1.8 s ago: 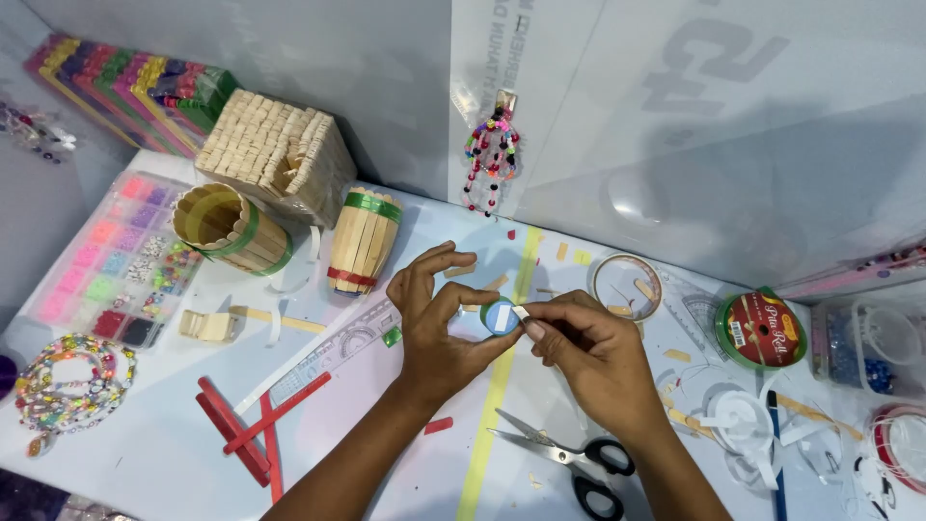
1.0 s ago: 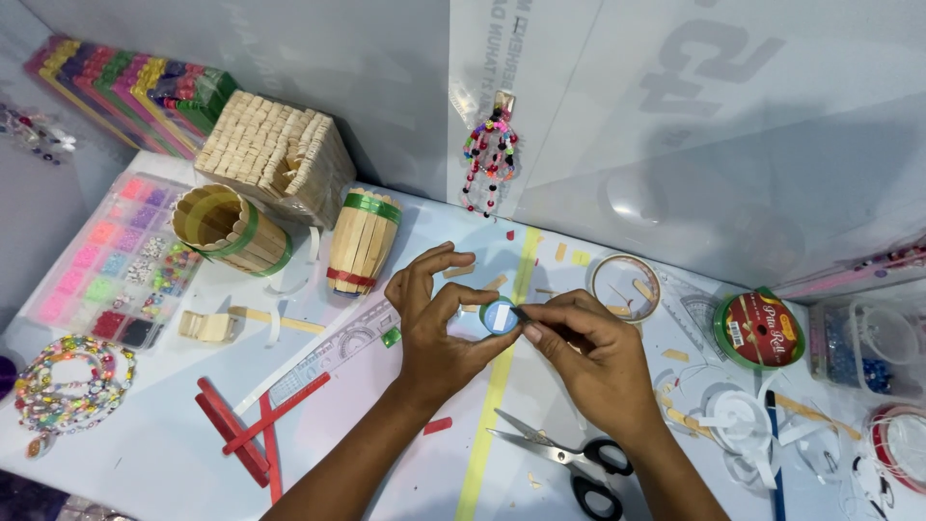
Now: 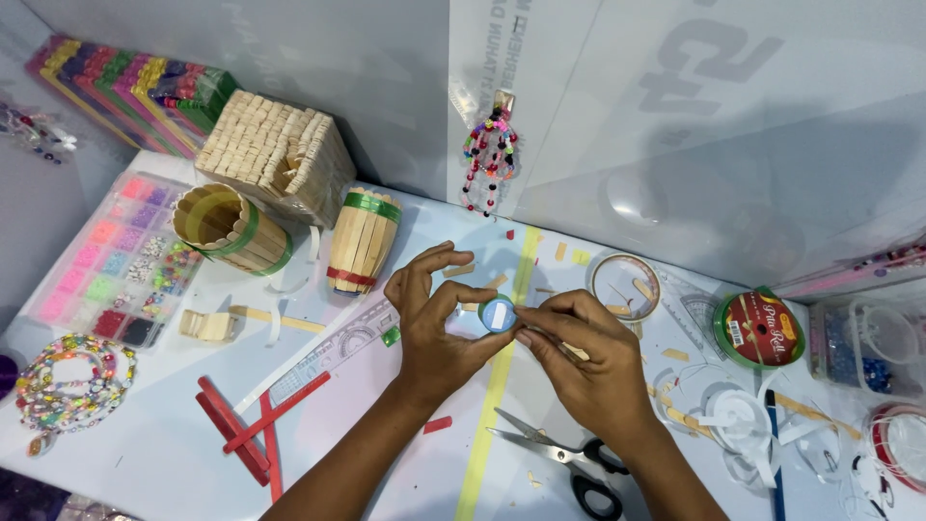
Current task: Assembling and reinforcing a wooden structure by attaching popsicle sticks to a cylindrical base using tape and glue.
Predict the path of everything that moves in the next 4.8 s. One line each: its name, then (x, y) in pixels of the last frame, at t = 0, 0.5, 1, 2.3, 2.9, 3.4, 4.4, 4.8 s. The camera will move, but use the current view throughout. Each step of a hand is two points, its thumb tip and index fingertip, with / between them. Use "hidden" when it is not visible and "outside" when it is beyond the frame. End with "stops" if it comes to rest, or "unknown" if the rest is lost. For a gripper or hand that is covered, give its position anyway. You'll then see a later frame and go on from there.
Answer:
blue bottle cap with green band: (496, 314) (499, 315) (500, 319) (500, 319) (506, 323) (505, 319) (503, 320) (486, 295)
left hand: (521, 311)/(492, 300) (530, 318)/(492, 299) (529, 319)/(494, 303) (524, 319)/(495, 306) (526, 319)/(504, 308) (529, 317)/(497, 305) (521, 315)/(496, 307) (516, 302)/(478, 276)
right hand: (522, 335)/(517, 305) (533, 326)/(527, 304) (527, 329)/(520, 309) (519, 331)/(521, 310) (520, 321)/(525, 321) (539, 313)/(532, 302) (520, 328)/(520, 324) (540, 327)/(541, 329)

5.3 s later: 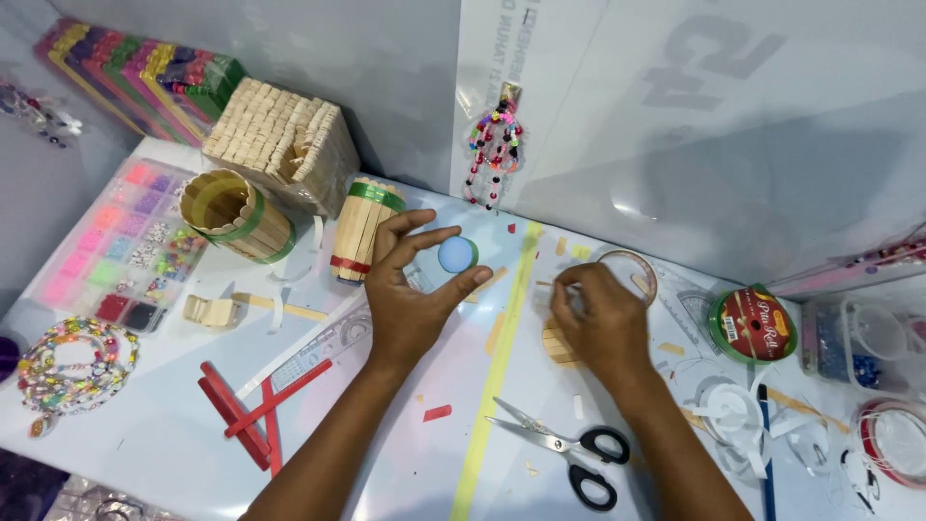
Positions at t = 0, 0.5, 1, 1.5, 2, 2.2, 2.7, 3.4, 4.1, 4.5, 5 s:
blue bottle cap with green band: (457, 255) (475, 265) (523, 309) (539, 318) (713, 267) (646, 312) (615, 326) (552, 330) stops
round popsicle-stick disc: (561, 343) (561, 343) (561, 343) (561, 343) (576, 340) (577, 336) (530, 316) (492, 291) stops
green ribbon roll with red label: (752, 324) (752, 324) (752, 324) (752, 324) (752, 324) (752, 324) (752, 324) (752, 324) (755, 348) (757, 361) (764, 366)
yellow craft knife: (576, 300) (615, 303) (653, 354) stops
left hand: (490, 272)/(454, 234) (503, 286)/(478, 240) (533, 323)/(544, 285) (540, 332)/(555, 300) (582, 380)/(562, 312) (579, 369)/(558, 307) (527, 342)/(526, 285) (496, 315)/(477, 260) (488, 306)/(468, 257) (489, 307)/(473, 258) (489, 308)/(476, 262)
right hand: (563, 282)/(560, 283) (594, 287)/(594, 285) (581, 327)/(611, 289) (532, 327)/(556, 315) (695, 282)/(741, 248) (637, 331)/(657, 290) (629, 341)/(608, 303) (555, 352)/(552, 314) (715, 333)/(722, 300) (701, 346)/(716, 315) (716, 315)/(708, 306)

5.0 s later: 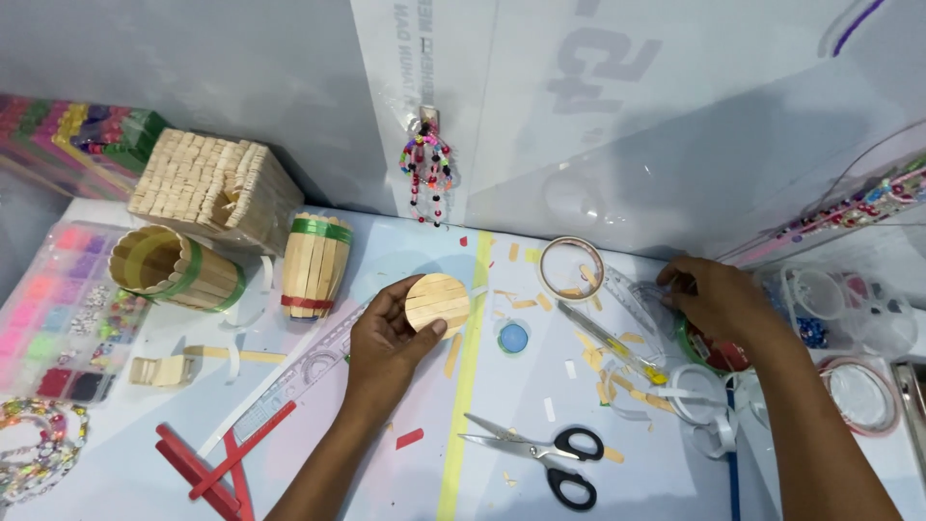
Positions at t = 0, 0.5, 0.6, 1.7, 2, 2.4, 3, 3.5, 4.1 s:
round popsicle-stick disc: (437, 305) (436, 306) (437, 306) (440, 305) (444, 307) (443, 305) (442, 309) (444, 316) (450, 324)
small clear protractor: (653, 301) (653, 301) (653, 301) (653, 301) (653, 301) (654, 282) (595, 298) (451, 310) (455, 319)
left hand: (442, 325)/(425, 280) (444, 325)/(425, 280) (444, 325)/(425, 281) (447, 326)/(429, 281) (448, 328)/(430, 281) (447, 328)/(428, 282) (447, 327)/(435, 286) (454, 331)/(449, 303) (459, 335)/(462, 311)
right hand: (668, 297)/(661, 290) (669, 312)/(659, 293) (667, 326)/(657, 292) (654, 339)/(654, 307) (652, 312)/(659, 271) (662, 293)/(667, 261) (610, 302)/(615, 299) (479, 321)/(484, 321) (479, 324)/(478, 314)

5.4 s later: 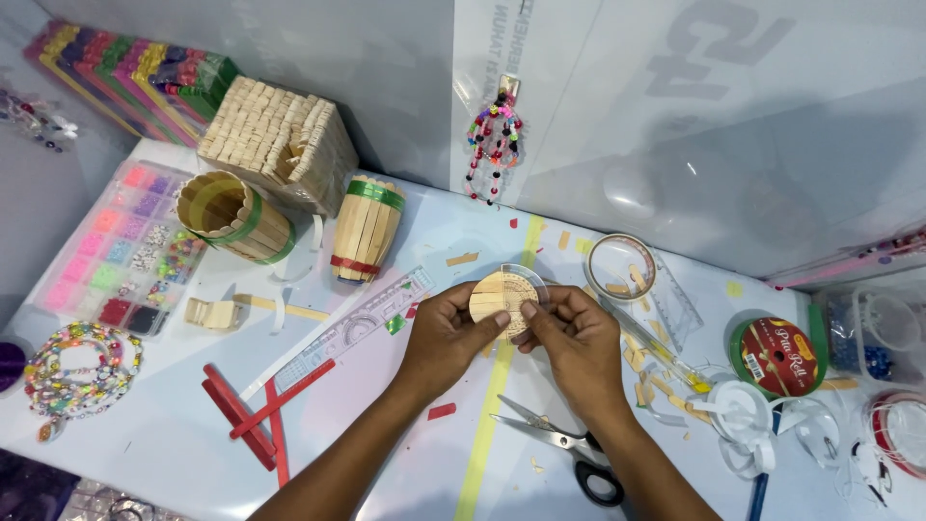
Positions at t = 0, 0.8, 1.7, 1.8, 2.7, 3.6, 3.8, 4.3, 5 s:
round popsicle-stick disc: (503, 304) (504, 304) (509, 329) (510, 334) (509, 319) stops
left hand: (510, 316)/(510, 285) (506, 312)/(507, 287) (505, 326)/(503, 285) (504, 333)/(506, 286) (507, 318)/(501, 283) (511, 318)/(488, 268) (511, 319)/(487, 267) (509, 318)/(490, 266) (514, 328)/(498, 265)
right hand: (528, 307)/(528, 295) (530, 308)/(531, 294) (528, 321)/(525, 310) (528, 327)/(526, 315) (532, 315)/(534, 282) (541, 312)/(543, 280) stops

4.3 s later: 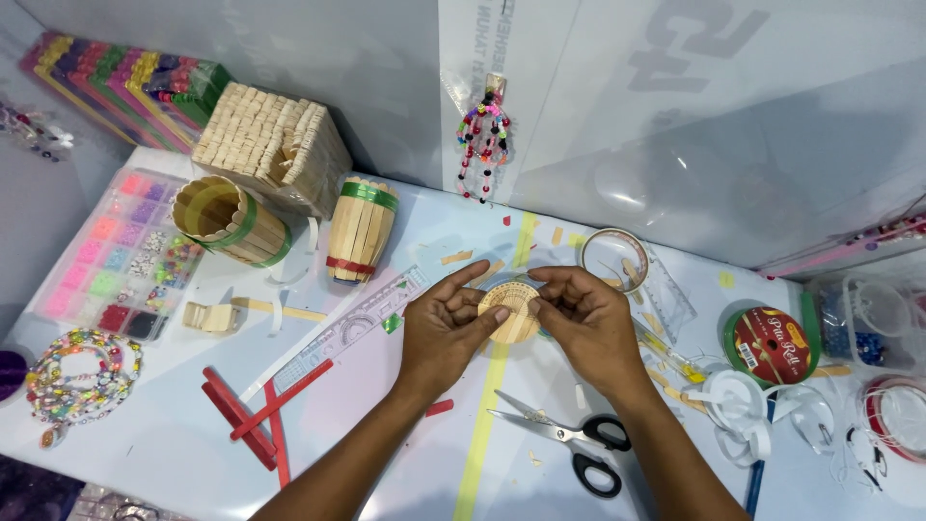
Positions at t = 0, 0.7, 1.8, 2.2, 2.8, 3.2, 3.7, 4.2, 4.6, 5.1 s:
round popsicle-stick disc: (509, 311) (508, 314) (479, 292) (484, 293) stops
left hand: (503, 313)/(483, 263) (508, 324)/(491, 262) (478, 293)/(472, 278) (488, 298)/(472, 285) (488, 297)/(472, 286) (488, 295)/(470, 285) (490, 295)/(471, 284) stops
right hand: (535, 306)/(534, 274) (532, 306)/(533, 275) (504, 311)/(510, 314) (504, 310)/(515, 316) (504, 310)/(513, 310) (502, 312)/(512, 312) (500, 313)/(504, 302) (503, 311)/(505, 298) stops

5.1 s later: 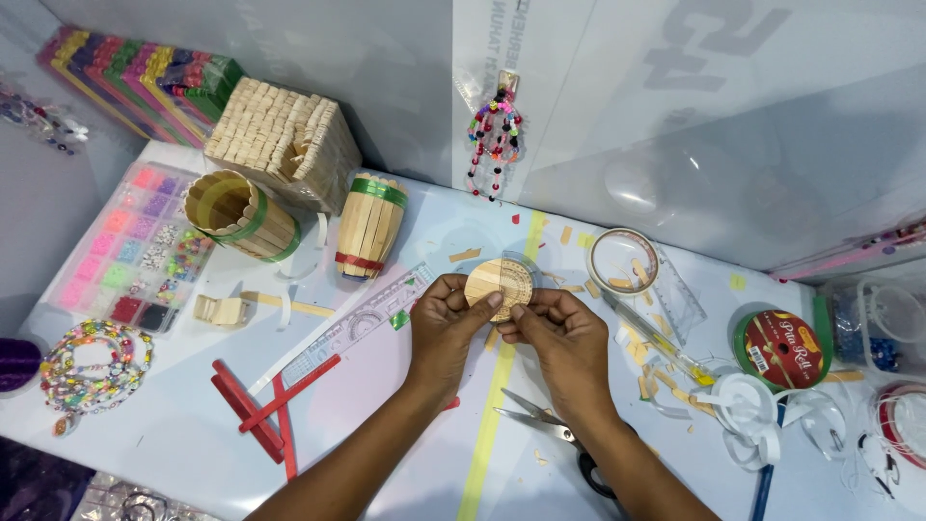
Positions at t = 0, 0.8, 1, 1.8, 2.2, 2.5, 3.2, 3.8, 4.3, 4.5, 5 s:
round popsicle-stick disc: (498, 289) (494, 289) (493, 286) (496, 289) (504, 292) (497, 300) (483, 295) (468, 282) (482, 291) (486, 293) (497, 298)
small clear protractor: (517, 287) (511, 286) (510, 283) (514, 284) (521, 288) (514, 294) (541, 281) (569, 388) stops
left hand: (505, 293)/(487, 281) (500, 293)/(477, 270) (498, 292)/(474, 270) (500, 296)/(476, 274) (500, 296)/(486, 276) (493, 306)/(477, 261) (476, 301)/(454, 252) (463, 283)/(438, 242) (472, 298)/(450, 253) (480, 299)/(459, 255) (494, 304)/(478, 267)
right hand: (517, 308)/(519, 296) (516, 310)/(516, 293) (517, 309)/(516, 289) (520, 304)/(518, 292) (524, 300)/(523, 301) (514, 305)/(515, 306) (549, 297)/(550, 283) (588, 380)/(588, 371) (553, 338)/(559, 305) (554, 332)/(560, 296) (534, 331)/(549, 280)

